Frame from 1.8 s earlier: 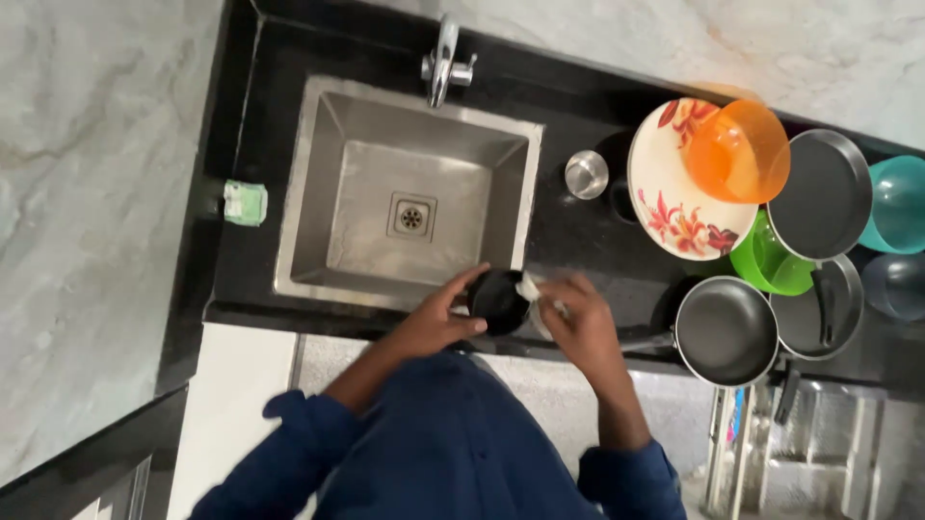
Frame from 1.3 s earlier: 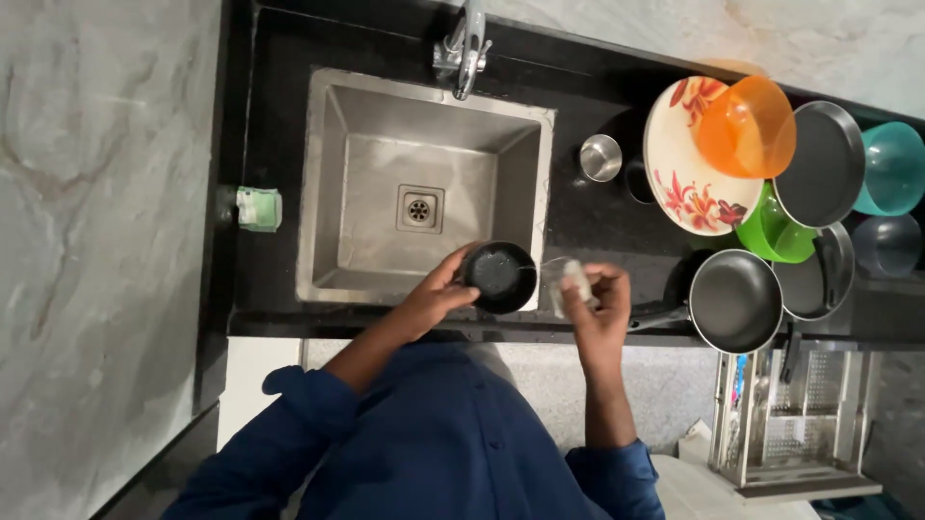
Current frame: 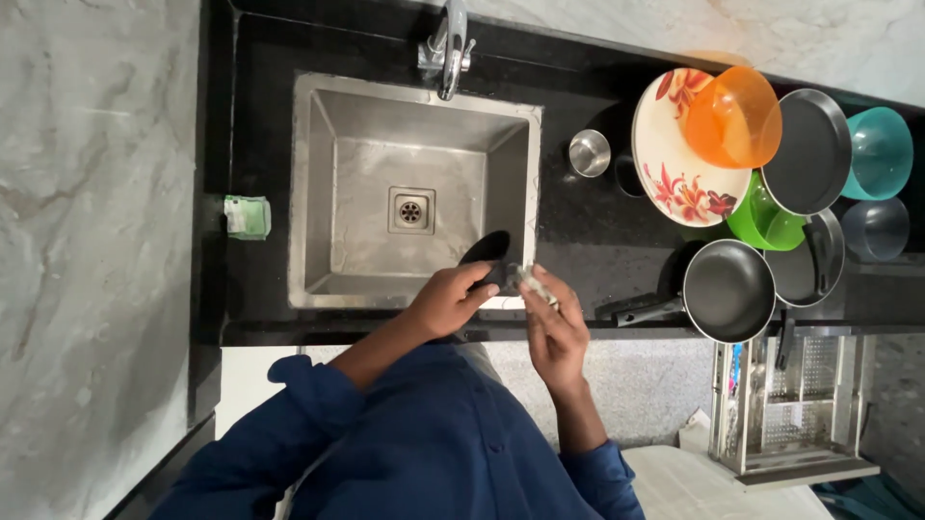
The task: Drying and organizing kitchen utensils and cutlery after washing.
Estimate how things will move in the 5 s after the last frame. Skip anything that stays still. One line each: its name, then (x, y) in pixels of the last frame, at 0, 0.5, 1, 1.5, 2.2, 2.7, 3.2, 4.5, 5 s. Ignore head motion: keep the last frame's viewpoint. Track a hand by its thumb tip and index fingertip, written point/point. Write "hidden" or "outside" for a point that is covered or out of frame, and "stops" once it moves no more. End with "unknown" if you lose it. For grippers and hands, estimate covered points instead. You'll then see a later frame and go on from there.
small black bowl: (487, 257) (497, 276) (500, 277) (476, 293) (448, 257) (449, 259) (478, 280) (684, 470) (741, 468)
white wiping cloth: (532, 285) (518, 261) (521, 252) (502, 268) (470, 277) (493, 287) (564, 274) (578, 266) (578, 266)
left hand: (494, 290)/(485, 281) (494, 303)/(494, 272) (490, 317)/(500, 284) (479, 324)/(488, 289) (450, 281)/(452, 242) (445, 280)/(443, 239) (473, 320)/(482, 289) (643, 469)/(681, 428) (724, 458)/(737, 429)
right hand: (531, 304)/(525, 285) (520, 270)/(517, 251) (530, 259)/(517, 244) (501, 267)/(495, 247) (479, 299)/(465, 277) (493, 306)/(489, 277) (567, 278)/(574, 262) (679, 486)/(679, 453) (731, 488)/(728, 472)

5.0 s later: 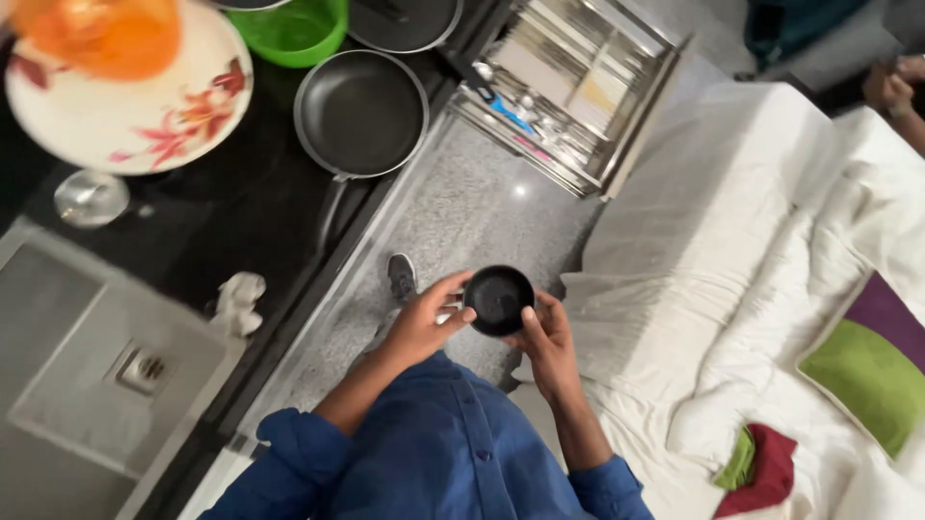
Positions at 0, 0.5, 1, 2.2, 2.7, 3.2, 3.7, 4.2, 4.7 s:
small black bowl: (499, 300) (534, 182) (564, 142) (553, 119) (526, 121) (524, 124) (525, 85) stops
white wiping cloth: (238, 303) (238, 303) (238, 303) (238, 303) (238, 303) (238, 303) (238, 303) (238, 303) (287, 333)
left hand: (473, 314)/(470, 272) (510, 189)/(514, 160) (557, 145)/(542, 125) (553, 142)/(537, 121) (551, 147)/(551, 138) (524, 161)/(519, 153) (463, 259)/(462, 254) (374, 308)/(357, 302) (329, 342)/(288, 326)
right hand: (530, 311)/(530, 292) (564, 199)/(559, 190) (584, 163)/(581, 159) (573, 128)/(571, 122) (543, 126)/(541, 121) (536, 130)/(544, 115) (522, 106)/(524, 92) (466, 228)/(453, 224) (455, 215)/(444, 216)

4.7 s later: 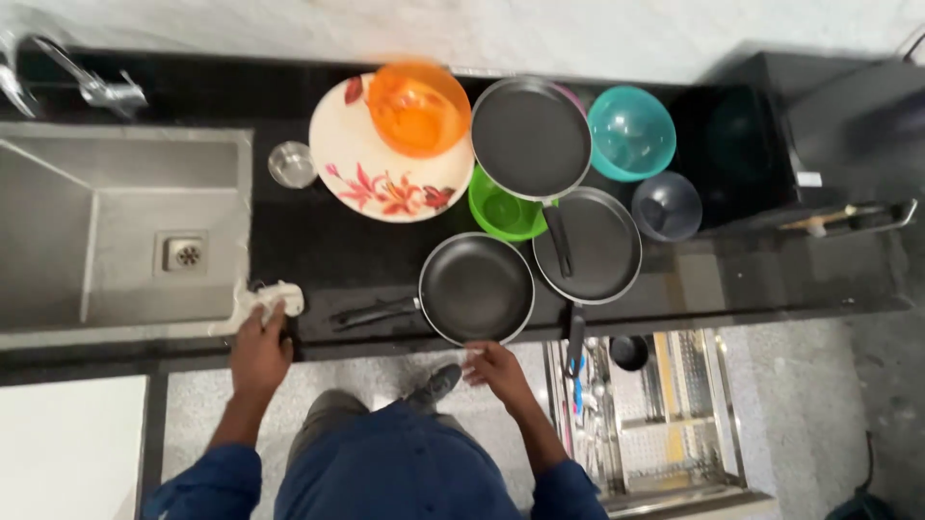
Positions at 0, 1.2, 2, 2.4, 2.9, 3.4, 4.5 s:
white wiping cloth: (272, 302) (370, 372) (295, 390) (232, 386) (189, 329) outside outside
small steel bowl: (293, 165) (230, 121) outside outside outside outside outside
left hand: (289, 337)/(279, 297) (284, 170)/(280, 157) (172, 357)/(161, 328) (177, 404)/(179, 357) (63, 385)/(96, 283) outside outside
right hand: (473, 356)/(466, 347) (372, 379)/(390, 362) (316, 388)/(341, 361) (248, 384)/(271, 355) (223, 341)/(244, 328) outside outside

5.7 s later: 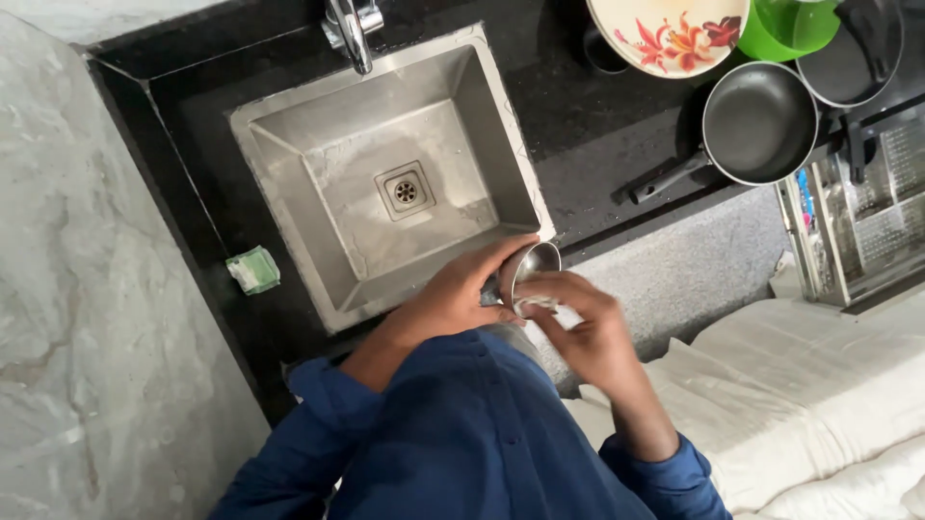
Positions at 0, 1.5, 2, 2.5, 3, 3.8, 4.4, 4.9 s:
white wiping cloth: (535, 303) (533, 267) (521, 283) (563, 234) (505, 280) (541, 253) (615, 202) (615, 202)
small steel bowl: (530, 274) (505, 260) (505, 235) (516, 233) (493, 218) (499, 223) (527, 250) (557, 294)
left hand: (518, 324)/(534, 233) (512, 257)/(519, 257) (496, 249)/(506, 238) (507, 259)/(509, 236) (481, 229)/(484, 222) (483, 255)/(482, 237) (504, 279)/(521, 274) (538, 295)/(559, 261)
right hand: (534, 305)/(528, 285) (521, 276)/(523, 243) (527, 298)/(538, 257) (552, 247)/(554, 222) (530, 290)/(516, 274) (549, 243)/(543, 233) (544, 267)/(547, 240) (567, 308)/(570, 287)

